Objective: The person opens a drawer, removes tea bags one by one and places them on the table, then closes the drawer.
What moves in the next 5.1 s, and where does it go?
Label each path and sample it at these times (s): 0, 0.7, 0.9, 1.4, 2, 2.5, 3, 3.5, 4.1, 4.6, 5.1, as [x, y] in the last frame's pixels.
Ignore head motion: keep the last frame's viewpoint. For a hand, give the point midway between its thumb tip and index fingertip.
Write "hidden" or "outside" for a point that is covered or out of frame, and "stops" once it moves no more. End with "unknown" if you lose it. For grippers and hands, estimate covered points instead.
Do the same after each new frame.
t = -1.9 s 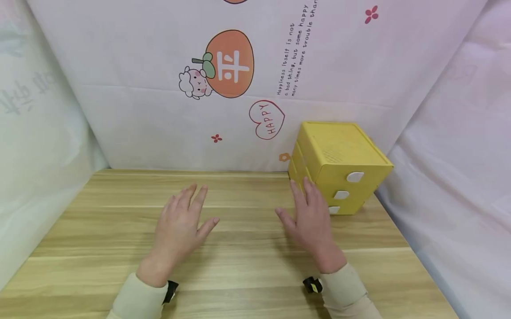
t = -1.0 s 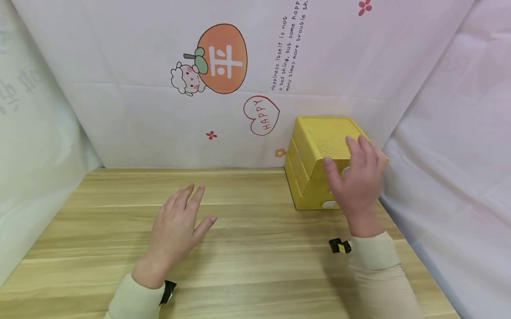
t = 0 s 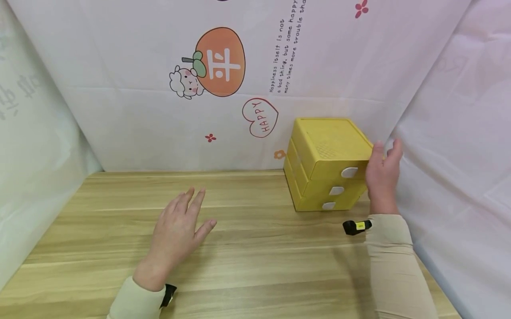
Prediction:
yellow three-drawer cabinet: [332, 164] [333, 164] [331, 164] [325, 164] [318, 165] [310, 165] [302, 166] [295, 167] [288, 167] [280, 167] [276, 168]
yellow drawer with white handle: [347, 171] [347, 171] [345, 172] [338, 172] [329, 173] [320, 173] [311, 175] [303, 176] [294, 176] [286, 176] [281, 177]
right hand: [396, 139] [382, 154] [379, 156] [375, 161] [365, 161] [357, 161] [348, 157] [339, 156] [333, 152] [325, 151] [319, 151]

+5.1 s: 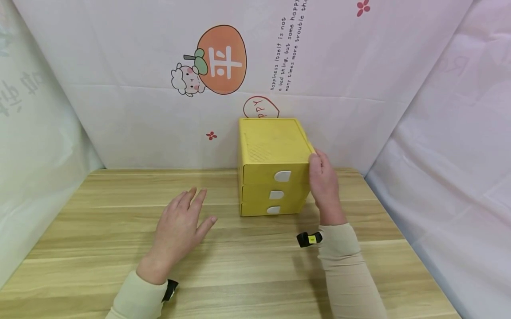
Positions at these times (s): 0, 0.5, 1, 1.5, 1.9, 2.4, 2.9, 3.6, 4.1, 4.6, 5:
yellow three-drawer cabinet: [275, 166] [271, 166] [268, 166] [267, 166] [265, 167] [263, 166] [259, 166] [254, 167] [251, 167] [247, 167] [244, 167]
yellow drawer with white handle: [280, 175] [276, 175] [272, 174] [271, 175] [268, 175] [266, 175] [262, 176] [256, 177] [252, 176] [248, 177] [245, 176]
left hand: [214, 205] [216, 202] [216, 197] [223, 178] [229, 162] [235, 152] [234, 150] [228, 149] [225, 149] [219, 149] [216, 149]
right hand: [319, 150] [315, 150] [311, 150] [310, 150] [308, 150] [305, 150] [301, 151] [295, 153] [292, 153] [288, 153] [286, 152]

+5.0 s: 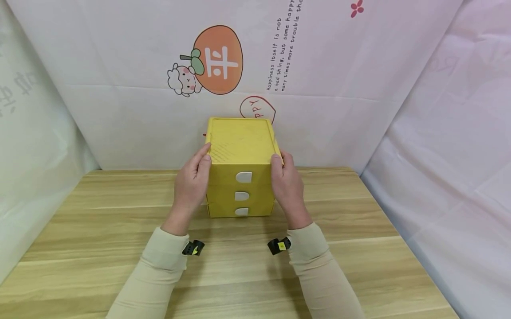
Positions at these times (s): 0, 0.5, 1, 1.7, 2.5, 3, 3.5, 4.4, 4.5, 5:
yellow three-drawer cabinet: [241, 167] [239, 166] [237, 166] [233, 165] stops
yellow drawer with white handle: [242, 175] [239, 175] [238, 175] [234, 174] stops
left hand: [213, 148] [211, 148] [208, 148] stops
right hand: [282, 151] [279, 151] [277, 151] [273, 151] [270, 151] [271, 150] [270, 150] [272, 145] [269, 145] [245, 159]

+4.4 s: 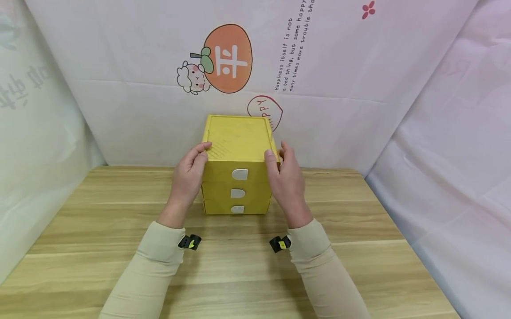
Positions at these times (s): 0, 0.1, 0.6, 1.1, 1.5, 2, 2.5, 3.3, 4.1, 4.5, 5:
right hand: [280, 145] [278, 145] [253, 158] [239, 172] [239, 174] [240, 173] [240, 174] [240, 180] [240, 186] [240, 191] [240, 195]

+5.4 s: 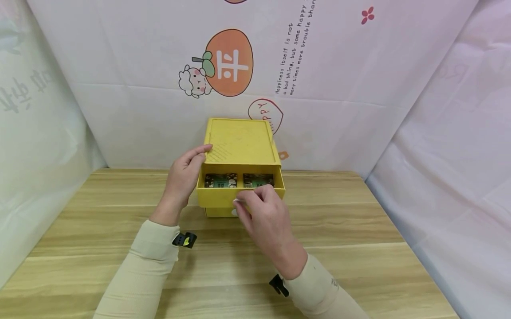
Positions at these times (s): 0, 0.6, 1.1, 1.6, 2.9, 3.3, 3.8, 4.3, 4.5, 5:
yellow drawer with white handle: [240, 186] [240, 188] [240, 190] [241, 192] [241, 196] [241, 197] [241, 199] [241, 201] stops
green patterned tea bag: [259, 182] [259, 186] [260, 188] [260, 191] [261, 197] [262, 199] [263, 203] [263, 206] [263, 208] [263, 210]
right hand: [241, 202] [241, 208] [242, 210] [243, 214] [243, 221] [243, 225] [242, 230] [242, 233] [242, 236] [241, 241]

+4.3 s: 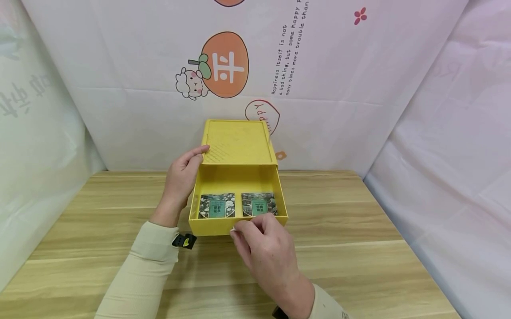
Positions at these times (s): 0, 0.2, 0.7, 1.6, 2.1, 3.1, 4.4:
right hand: [239, 232] [239, 234] [238, 239] [239, 238] [242, 237] [263, 187] [264, 214]

